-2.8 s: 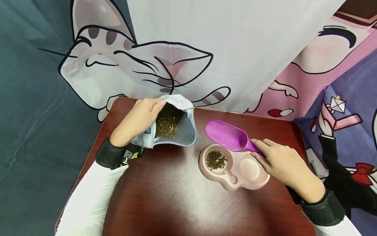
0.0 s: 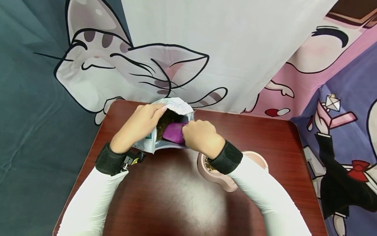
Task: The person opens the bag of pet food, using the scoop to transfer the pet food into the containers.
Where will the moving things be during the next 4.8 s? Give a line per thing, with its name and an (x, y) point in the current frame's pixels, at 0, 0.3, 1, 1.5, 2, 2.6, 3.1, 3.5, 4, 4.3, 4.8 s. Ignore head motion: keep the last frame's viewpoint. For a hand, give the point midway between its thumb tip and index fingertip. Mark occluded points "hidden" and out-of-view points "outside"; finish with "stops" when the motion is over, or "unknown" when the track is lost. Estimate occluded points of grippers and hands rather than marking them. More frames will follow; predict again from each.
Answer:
purple plastic scoop: (176, 133) (171, 132) (167, 131) (167, 131) (166, 131) (166, 130) (168, 129) (172, 127) (175, 128) (176, 129) (178, 128)
right hand: (185, 137) (179, 134) (174, 136) (172, 137) (172, 138) (170, 137) (172, 136) (178, 135) (184, 140) (185, 140) (188, 140)

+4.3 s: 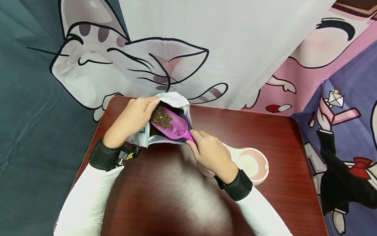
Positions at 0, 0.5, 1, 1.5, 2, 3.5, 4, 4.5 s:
purple plastic scoop: (174, 127) (177, 125) (177, 125) (179, 127) (200, 132) (269, 162) (271, 166) (274, 164)
teal and white pet food bag: (157, 127) (158, 126) (158, 126) (158, 126) (162, 121) hidden (164, 121) (163, 122)
right hand: (184, 138) (187, 137) (186, 136) (190, 139) (215, 145) (282, 167) (282, 170) (285, 170)

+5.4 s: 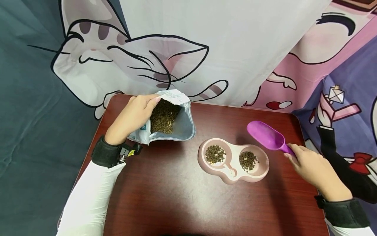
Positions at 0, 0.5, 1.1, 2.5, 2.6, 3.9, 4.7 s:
purple plastic scoop: (271, 139) (275, 137) (280, 141) (277, 147) (277, 147) (280, 146) (280, 146)
right hand: (282, 153) (281, 152) (278, 156) (274, 160) (275, 160) (241, 111) (186, 104)

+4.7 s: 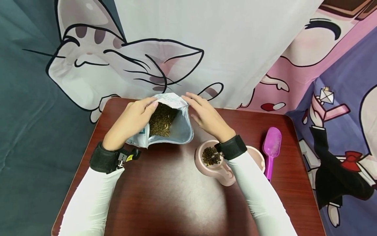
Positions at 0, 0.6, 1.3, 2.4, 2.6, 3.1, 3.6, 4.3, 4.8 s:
teal and white pet food bag: (163, 121) (165, 120) (160, 120) (178, 123) (182, 125) (185, 124) stops
left hand: (153, 100) (150, 106) (144, 127) (153, 120) (155, 118) (154, 110) (153, 107) stops
right hand: (183, 106) (176, 106) (176, 105) (200, 102) (206, 103) (215, 105) (216, 106) (214, 106) (208, 104)

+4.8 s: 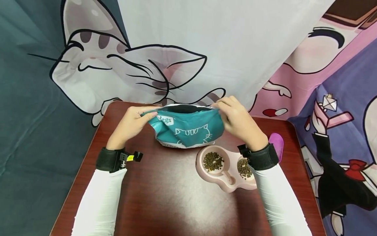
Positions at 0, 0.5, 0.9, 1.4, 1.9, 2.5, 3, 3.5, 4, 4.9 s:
left hand: (154, 110) (154, 110) (154, 110) (154, 110) (167, 113) (169, 109) (168, 109) (168, 110) (168, 111) (179, 112)
right hand: (211, 109) (206, 111) (204, 107) (197, 113) (197, 113) (195, 108) (193, 110) (187, 111) stops

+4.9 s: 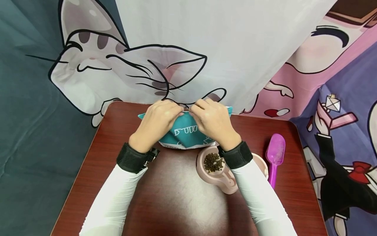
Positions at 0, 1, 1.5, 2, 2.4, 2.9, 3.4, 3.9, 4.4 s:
left hand: (178, 113) (170, 115) (170, 114) (160, 115) (160, 114) (160, 113) (161, 115) (169, 113) (167, 112)
right hand: (185, 111) (182, 112) (175, 110) (176, 111) (174, 110) (175, 110) (173, 110) (196, 115) (195, 113)

